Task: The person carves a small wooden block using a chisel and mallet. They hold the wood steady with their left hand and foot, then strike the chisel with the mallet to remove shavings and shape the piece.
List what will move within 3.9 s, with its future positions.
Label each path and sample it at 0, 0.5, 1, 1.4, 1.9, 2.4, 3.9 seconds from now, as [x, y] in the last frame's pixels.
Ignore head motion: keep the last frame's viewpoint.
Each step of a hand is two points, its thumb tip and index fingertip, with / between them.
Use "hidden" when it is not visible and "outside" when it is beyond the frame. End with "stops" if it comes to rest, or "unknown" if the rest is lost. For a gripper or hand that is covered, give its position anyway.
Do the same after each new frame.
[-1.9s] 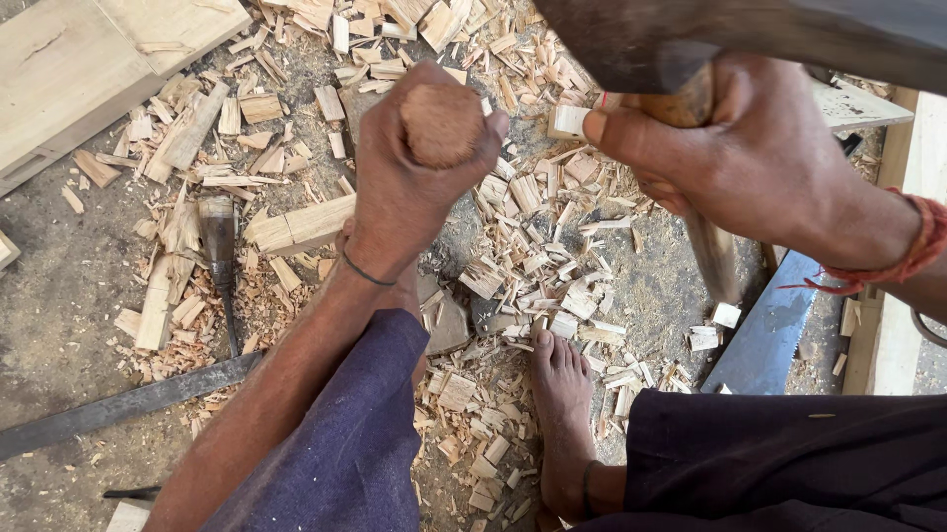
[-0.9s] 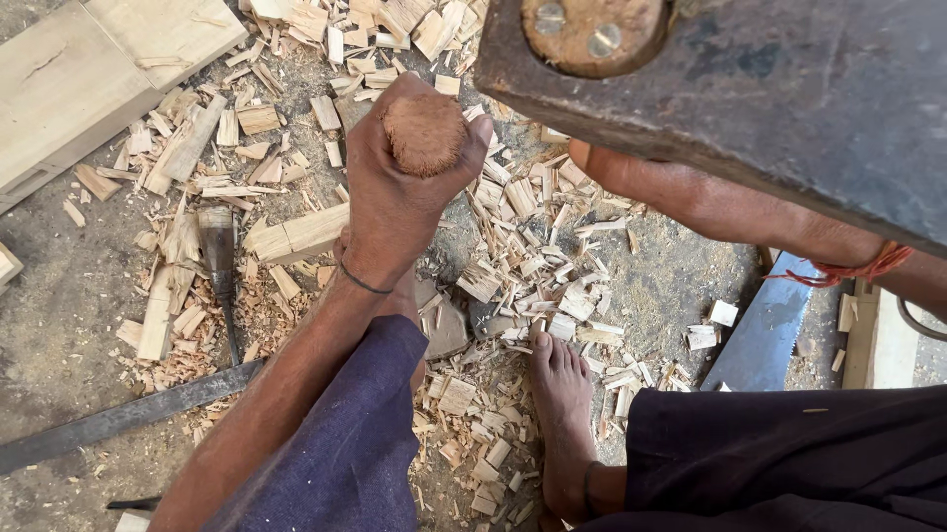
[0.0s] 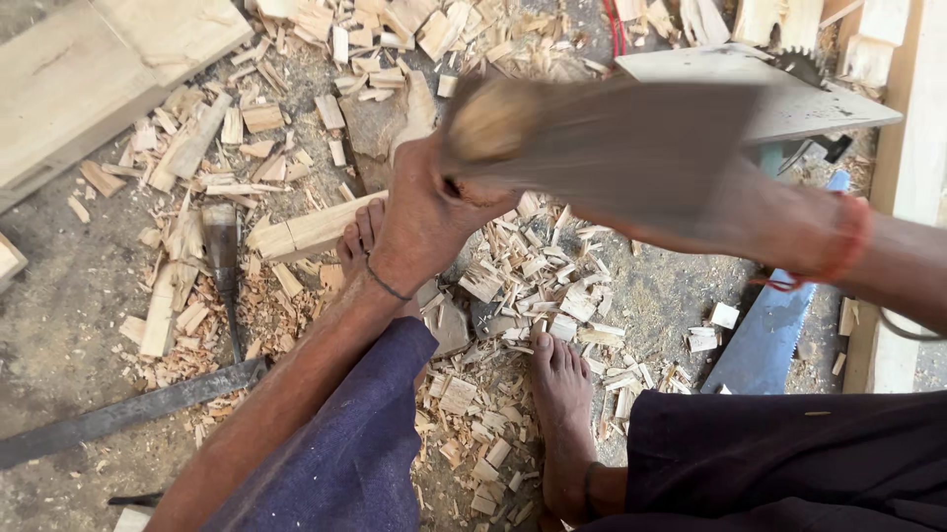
chisel with dark red wooden handle: [471, 180] [452, 176] [67, 246] outside hidden outside outside
adze-like hammer with wooden handle: [607, 155] [588, 166] [606, 265] [605, 277] [600, 286] [594, 299] [594, 299]
small pale wooden block with tenon: [343, 222] [343, 222] [343, 222] [343, 222] [343, 222] [343, 222] [382, 169]
left hand: [525, 186]/[503, 147] [497, 189]/[476, 139] [370, 201]/[350, 154] [407, 198]/[374, 183] unknown
right hand: [541, 253]/[533, 235] [561, 207]/[562, 206] [599, 296]/[622, 294] [583, 294]/[593, 302] unknown

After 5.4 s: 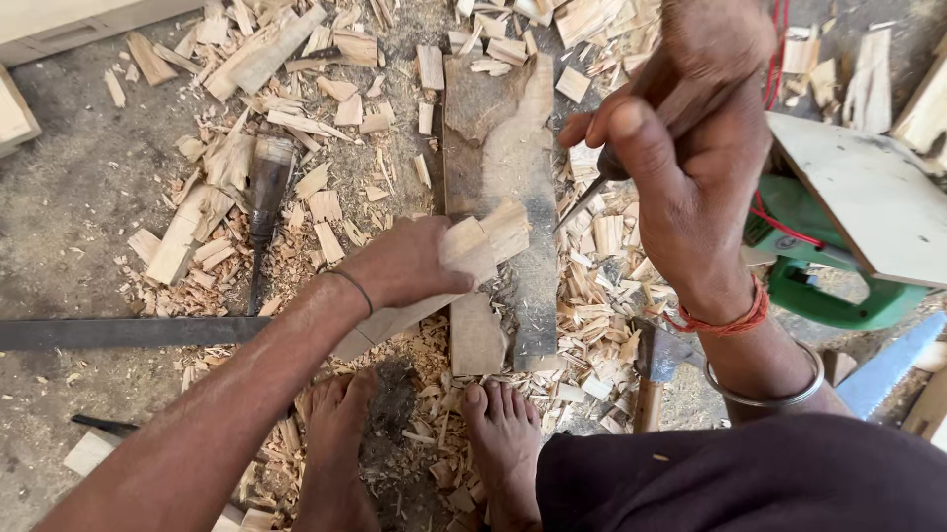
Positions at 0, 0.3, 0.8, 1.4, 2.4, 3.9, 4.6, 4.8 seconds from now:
chisel with dark red wooden handle: [658, 118] [677, 153] [703, 186] [665, 197] [659, 197] [656, 192] [664, 190] [738, 198]
left hand: [470, 289]/[446, 257] [468, 295]/[433, 262] [475, 294]/[432, 267] [480, 294]/[440, 263] [481, 287]/[432, 267] [493, 290]/[466, 248] [495, 289]/[472, 232] [493, 289]/[452, 260]
right hand: [637, 113]/[621, 107] [685, 108]/[669, 93] [723, 160]/[661, 155] [788, 203]/[654, 197] [750, 183]/[642, 190] [627, 198]/[608, 152] [732, 184]/[689, 129] [776, 190]/[714, 131]

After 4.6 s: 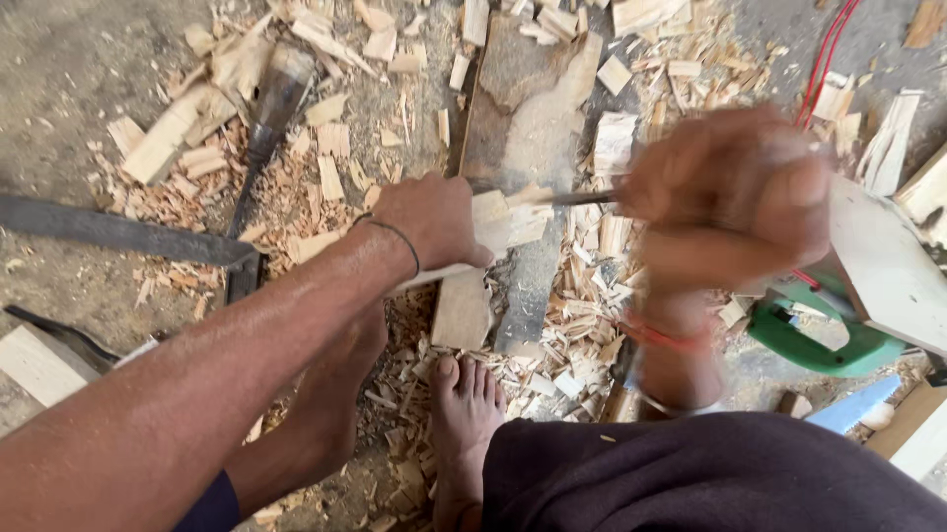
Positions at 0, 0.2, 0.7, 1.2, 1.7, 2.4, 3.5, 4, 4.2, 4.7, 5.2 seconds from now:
chisel with dark red wooden handle: [695, 189] [769, 211] [778, 213] [686, 191] [760, 216] [698, 193] [670, 178] [689, 179] [867, 197] [673, 186] [685, 184]
left hand: [484, 267]/[472, 206] [483, 267]/[447, 230] [483, 269]/[460, 219] [489, 267]/[448, 229] [494, 268]/[455, 217] [501, 276]/[490, 213] [502, 270]/[505, 193] [503, 275]/[496, 212] [495, 268]/[466, 220] [498, 271]/[474, 220] [502, 268]/[480, 218]
right hand: [767, 194]/[735, 132] [812, 208]/[762, 138] [815, 226]/[744, 149] [830, 216]/[719, 130] [838, 252]/[708, 167] [882, 179]/[698, 169] [850, 151]/[674, 162] [818, 199]/[717, 194] [920, 214]/[771, 200] [823, 170]/[700, 173] [828, 174]/[706, 168]

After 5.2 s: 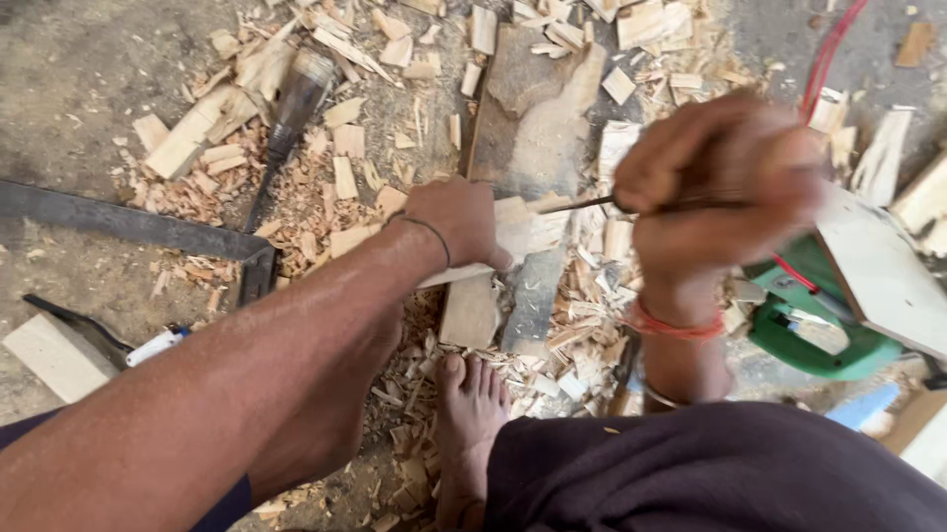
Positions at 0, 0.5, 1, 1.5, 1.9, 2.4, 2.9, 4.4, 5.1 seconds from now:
chisel with dark red wooden handle: [688, 185] [779, 204] [783, 200] [665, 177] [661, 180] [667, 171] [789, 197] [750, 192] [687, 185]
left hand: [507, 271]/[486, 222] [502, 272]/[468, 230] [503, 274]/[482, 220] [509, 274]/[511, 197] [502, 270]/[483, 218] [502, 275]/[485, 216] [500, 271]/[470, 223] [502, 269]/[490, 203] [508, 273]/[509, 199]
right hand: [823, 174]/[708, 170] [932, 192]/[763, 180] [866, 206]/[736, 192] [753, 169]/[677, 198] [811, 121]/[686, 163] [831, 137]/[699, 162] [920, 194]/[760, 194] [875, 211]/[717, 178] [806, 186]/[679, 172]

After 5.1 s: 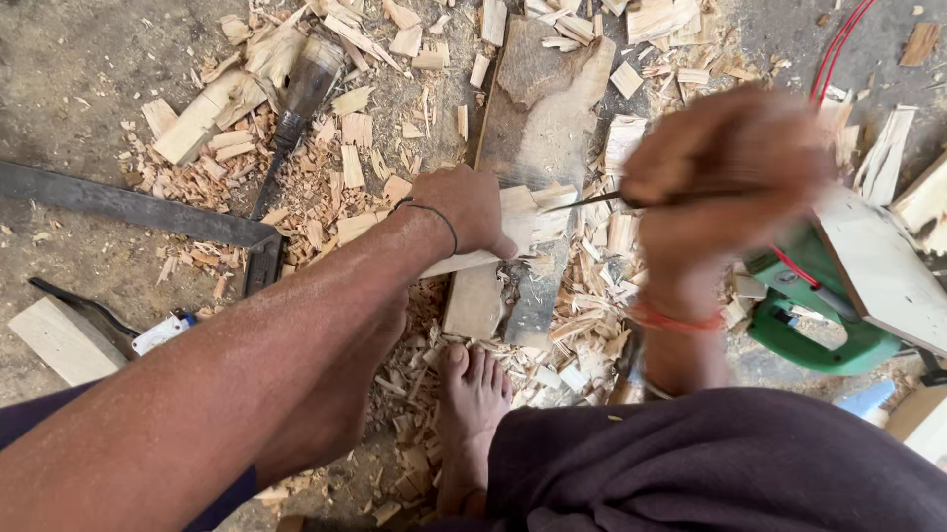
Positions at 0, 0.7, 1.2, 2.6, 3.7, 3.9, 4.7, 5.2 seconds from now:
chisel with dark red wooden handle: [695, 177] [648, 188] [764, 182] [705, 195] [721, 184] [644, 201] [648, 257] [641, 278]
left hand: [511, 266]/[514, 192] [507, 261]/[486, 201] [517, 265]/[514, 195] [514, 264]/[510, 197] [509, 267]/[494, 200] [508, 262]/[482, 186] [504, 261]/[485, 208] [481, 254]/[473, 212]
right hand: [814, 179]/[687, 164] [791, 163]/[661, 166] [845, 160]/[741, 185] [813, 187]/[696, 182] [798, 192]/[683, 181] [777, 158]/[693, 188] [743, 257]/[662, 262] [711, 297]/[640, 270]

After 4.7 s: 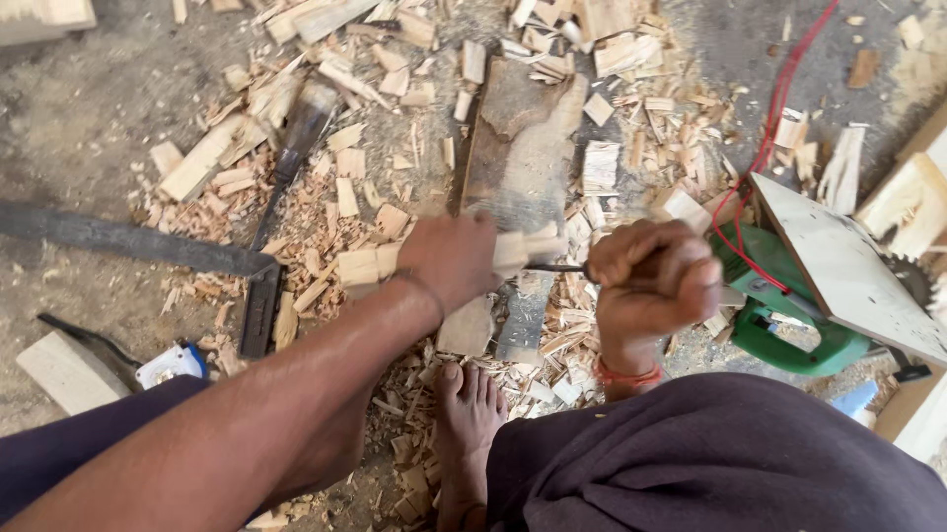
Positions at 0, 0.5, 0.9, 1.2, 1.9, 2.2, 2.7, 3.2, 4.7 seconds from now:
chisel with dark red wooden handle: [629, 270] [623, 291] [618, 293] [689, 275] [711, 270] [711, 271] [658, 240] [693, 249] [630, 274]
small pale wooden block with tenon: [450, 257] [444, 265] [438, 254] [436, 251] [437, 253] [436, 250] [436, 249] [436, 250] [435, 235]
left hand: [495, 282]/[476, 231] [474, 276]/[464, 235] [476, 281]/[460, 248] [481, 276]/[452, 247] [483, 277]/[449, 254] [482, 277]/[448, 250] [486, 275]/[454, 245] [486, 275]/[472, 235] [512, 184]/[505, 188]
right hand: [715, 266]/[643, 275] [689, 305]/[623, 283] [671, 304]/[610, 285] [786, 300]/[674, 264] [827, 284]/[694, 243] [801, 311]/[690, 261] [809, 282]/[691, 210] [791, 280]/[679, 217] [698, 285]/[629, 270]

